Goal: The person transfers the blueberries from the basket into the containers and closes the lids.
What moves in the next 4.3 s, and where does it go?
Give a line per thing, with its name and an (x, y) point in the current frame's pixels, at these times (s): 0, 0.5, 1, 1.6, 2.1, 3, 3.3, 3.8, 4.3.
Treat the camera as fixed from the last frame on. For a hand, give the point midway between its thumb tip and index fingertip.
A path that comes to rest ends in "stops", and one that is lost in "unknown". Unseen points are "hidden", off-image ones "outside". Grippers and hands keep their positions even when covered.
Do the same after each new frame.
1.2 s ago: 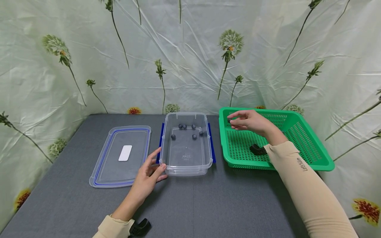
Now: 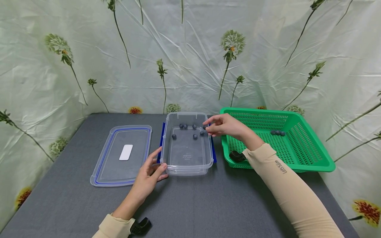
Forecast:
blueberry: (204, 127) (195, 125) (188, 124) (179, 134) stops
right hand: (204, 128) (195, 125) (187, 124) (183, 126) (189, 122) (205, 114) (211, 112) (226, 109) (243, 109)

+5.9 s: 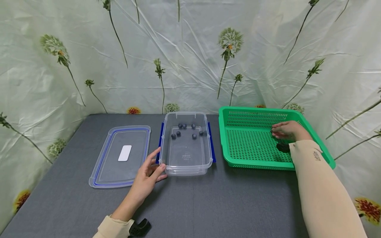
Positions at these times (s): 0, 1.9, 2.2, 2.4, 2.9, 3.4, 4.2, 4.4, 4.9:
blueberry: hidden (272, 135) (272, 135) (272, 135) (271, 134) (267, 132) (259, 125) (256, 122) (249, 119)

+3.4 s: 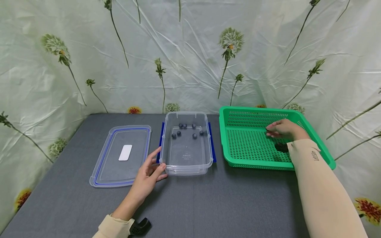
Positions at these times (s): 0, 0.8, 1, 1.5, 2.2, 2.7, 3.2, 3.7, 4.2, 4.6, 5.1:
blueberry: (267, 132) (259, 125) (257, 123) (249, 120) (239, 116) (228, 116) (219, 116) (209, 118) (198, 120) (192, 121) (172, 142)
right hand: (267, 129) (258, 121) (255, 120) (247, 116) (237, 115) (228, 116) (220, 115) (208, 117) (198, 119) (191, 121) (189, 121)

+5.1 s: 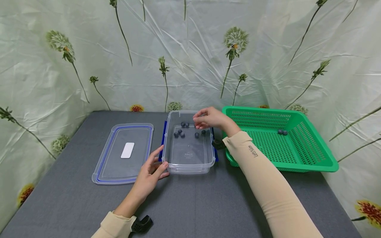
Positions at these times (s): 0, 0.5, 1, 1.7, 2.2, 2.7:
right hand: (191, 120) (198, 117) (206, 115) (223, 112) (242, 110) (255, 114)

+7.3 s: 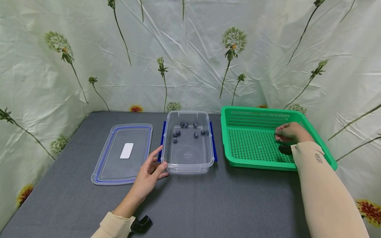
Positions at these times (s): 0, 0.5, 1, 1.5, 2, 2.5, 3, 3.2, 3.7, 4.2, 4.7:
blueberry: (277, 134) (272, 128) (268, 124) (260, 119) (248, 116) (237, 116) (225, 118) (219, 119) (207, 123) (198, 124) (190, 125)
right hand: (276, 132) (271, 127) (267, 122) (258, 118) (247, 115) (237, 116) (224, 118) (218, 120) (205, 123) (196, 125) (189, 125)

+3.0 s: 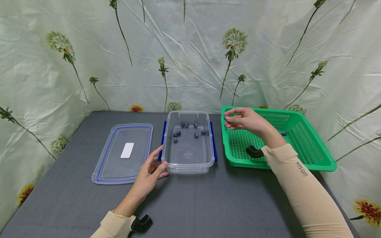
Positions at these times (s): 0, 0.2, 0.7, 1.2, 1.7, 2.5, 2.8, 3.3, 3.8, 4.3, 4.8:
blueberry: (226, 118) (219, 119) (207, 123) (198, 124) (191, 125) (182, 135) stops
right hand: (224, 118) (219, 120) (206, 123) (196, 125) (189, 125) (191, 124) (196, 123) (206, 119) (222, 114) (239, 112) (257, 114)

